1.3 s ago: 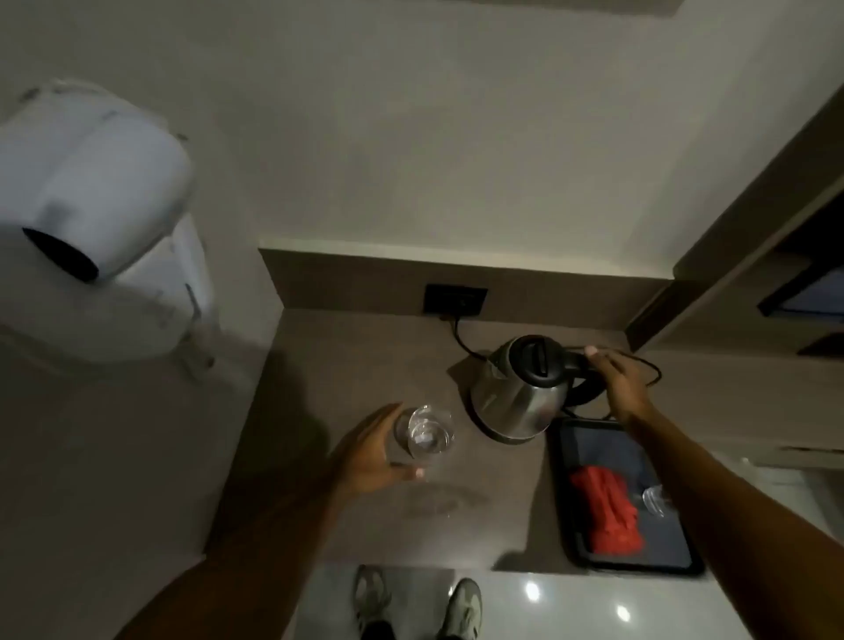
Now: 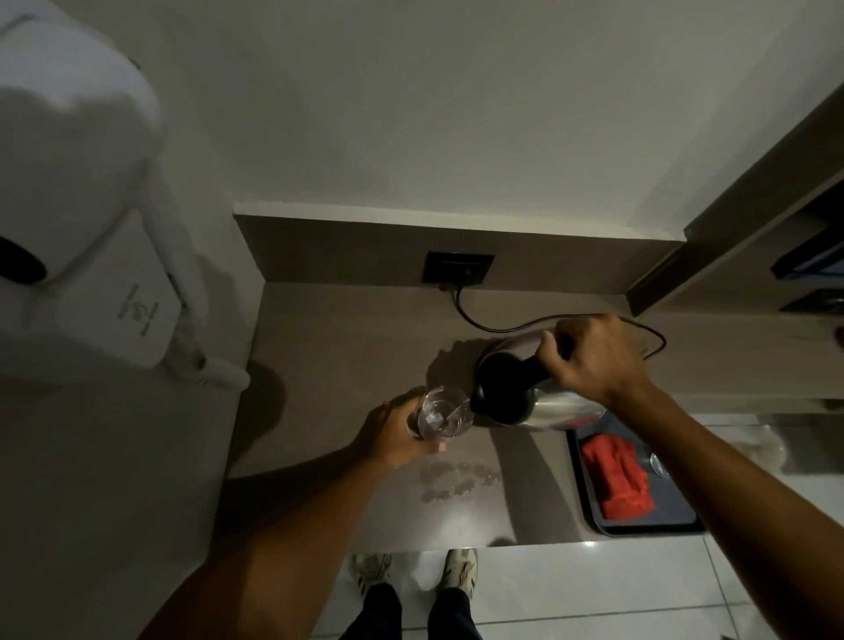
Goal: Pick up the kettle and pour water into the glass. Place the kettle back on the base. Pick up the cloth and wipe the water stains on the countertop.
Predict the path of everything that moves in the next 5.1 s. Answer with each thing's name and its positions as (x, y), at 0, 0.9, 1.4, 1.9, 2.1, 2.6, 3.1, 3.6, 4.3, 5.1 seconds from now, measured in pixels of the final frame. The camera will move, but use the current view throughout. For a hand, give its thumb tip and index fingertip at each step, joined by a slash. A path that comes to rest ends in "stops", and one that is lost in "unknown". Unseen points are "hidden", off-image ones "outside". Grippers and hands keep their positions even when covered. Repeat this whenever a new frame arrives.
stainless steel kettle with black handle: (538, 389) (550, 379) (552, 385) (551, 385) (549, 387) (532, 388) (541, 354) (540, 365) stops
red cloth: (617, 475) (617, 475) (617, 475) (617, 475) (617, 475) (617, 475) (617, 475) (617, 475) (606, 455) (434, 469)
left hand: (447, 449)/(435, 395) (450, 449)/(434, 395) (447, 449)/(432, 393) (447, 449)/(431, 396) (447, 449)/(432, 399) (443, 447)/(432, 399) (447, 452)/(437, 394) (442, 450)/(434, 399) (416, 449)/(401, 398) (368, 463)/(363, 421)
right hand: (546, 332)/(570, 361) (527, 310)/(570, 338) (526, 314)/(574, 342) (519, 314)/(566, 340) (519, 318)/(561, 343) (571, 332)/(576, 365) (627, 333)/(617, 352) (625, 340)/(610, 355) (590, 462)/(609, 437) (410, 507)/(438, 463)

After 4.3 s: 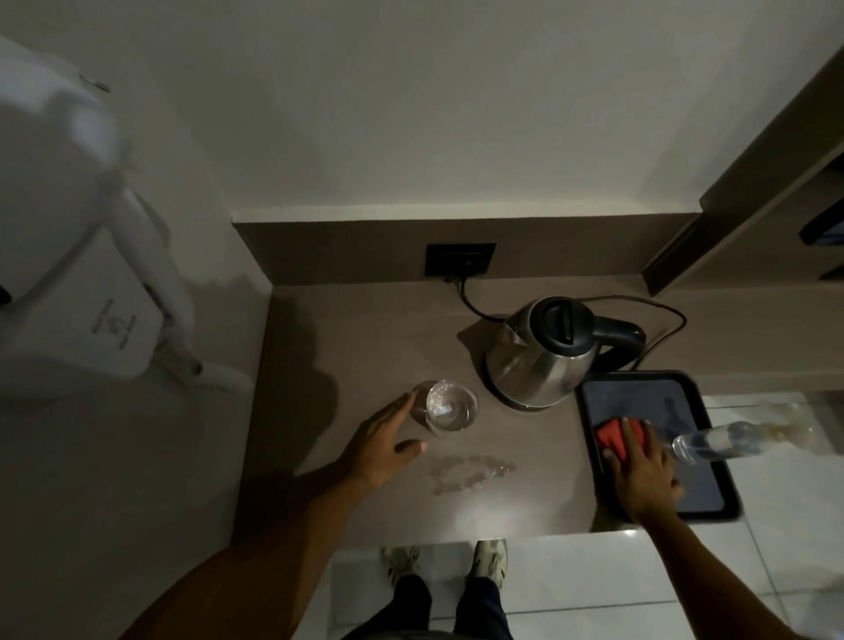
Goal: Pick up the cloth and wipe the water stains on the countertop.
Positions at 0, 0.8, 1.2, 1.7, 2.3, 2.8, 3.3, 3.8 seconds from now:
red cloth: (624, 442) (441, 460) (493, 449) (435, 510) (411, 499) (436, 477) (511, 433) (404, 562)
left hand: (424, 443)/(407, 393) (378, 458)/(371, 418) (371, 457)/(368, 422) (369, 457)/(368, 421) (368, 458)/(368, 423) (371, 459)/(369, 421) stops
right hand: (605, 450)/(626, 424) (421, 501)/(448, 457) (500, 486)/(499, 438) (453, 527)/(428, 502) (416, 533)/(408, 487) (428, 503)/(437, 470) (517, 466)/(510, 415) (397, 569)/(382, 557)

